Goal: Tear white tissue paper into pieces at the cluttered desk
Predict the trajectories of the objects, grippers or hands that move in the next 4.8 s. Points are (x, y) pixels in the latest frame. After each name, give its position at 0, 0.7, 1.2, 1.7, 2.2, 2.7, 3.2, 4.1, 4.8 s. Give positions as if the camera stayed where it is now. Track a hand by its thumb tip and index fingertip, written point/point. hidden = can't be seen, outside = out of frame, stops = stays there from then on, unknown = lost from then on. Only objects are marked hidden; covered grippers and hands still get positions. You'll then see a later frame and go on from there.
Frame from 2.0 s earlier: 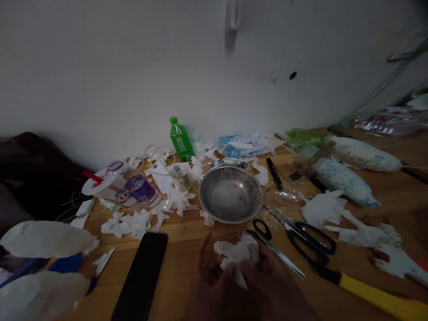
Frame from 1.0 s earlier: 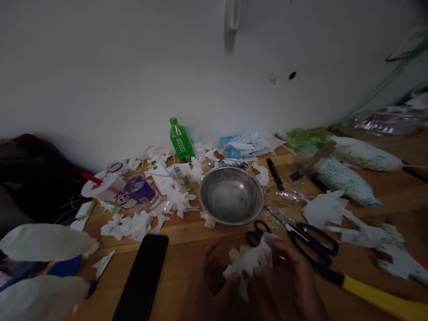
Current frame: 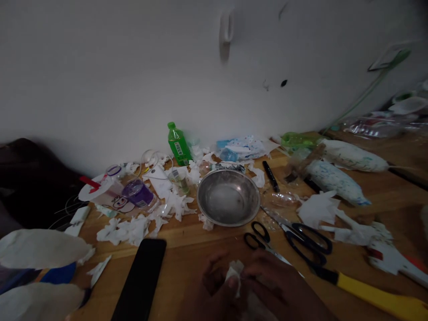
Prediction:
white tissue paper piece: (234, 273) (229, 285) (226, 295) (234, 313) outside outside (217, 293) (237, 279) (237, 290)
right hand: (244, 277)/(242, 287) (280, 293)/(252, 279) (261, 295)/(246, 274) outside outside outside/(240, 309) (226, 291)/(224, 294) (242, 281)/(237, 276) (257, 272)/(242, 258)

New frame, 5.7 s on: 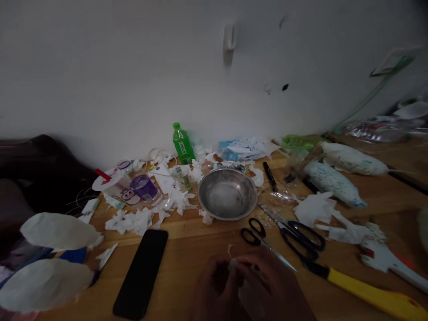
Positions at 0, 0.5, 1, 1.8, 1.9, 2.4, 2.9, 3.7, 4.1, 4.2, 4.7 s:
white tissue paper piece: (233, 264) (233, 257) (230, 256) (230, 255) (230, 255) (228, 255) (227, 250) (230, 250) (219, 251) (215, 251) (201, 251)
left hand: (239, 261)/(236, 261) (234, 257)/(222, 237) (235, 261)/(228, 252) (235, 259)/(225, 245) (236, 259)/(224, 245) (235, 258)/(225, 246) (236, 257)/(226, 249) (230, 254)/(230, 251) (201, 261)/(210, 245) (199, 264)/(206, 249) (224, 283)/(233, 266)
right hand: (244, 262)/(236, 263) (240, 257)/(233, 255) (243, 263)/(233, 260) (249, 253)/(243, 239) (246, 255)/(240, 244) (243, 261)/(234, 261) (245, 260)/(237, 250) (239, 259)/(229, 258) (248, 269)/(245, 269) (255, 277)/(256, 281) outside/(228, 275)

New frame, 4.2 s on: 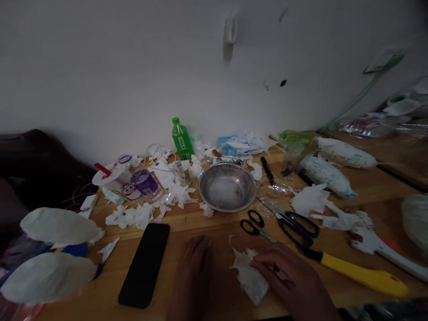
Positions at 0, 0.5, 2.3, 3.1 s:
white tissue paper piece: (216, 243) (203, 244) stops
left hand: (201, 256)/(208, 242) (226, 271)/(234, 256) (178, 275)/(190, 267) (194, 249)/(199, 242)
right hand: (256, 262)/(257, 267) (233, 306)/(230, 264) unknown

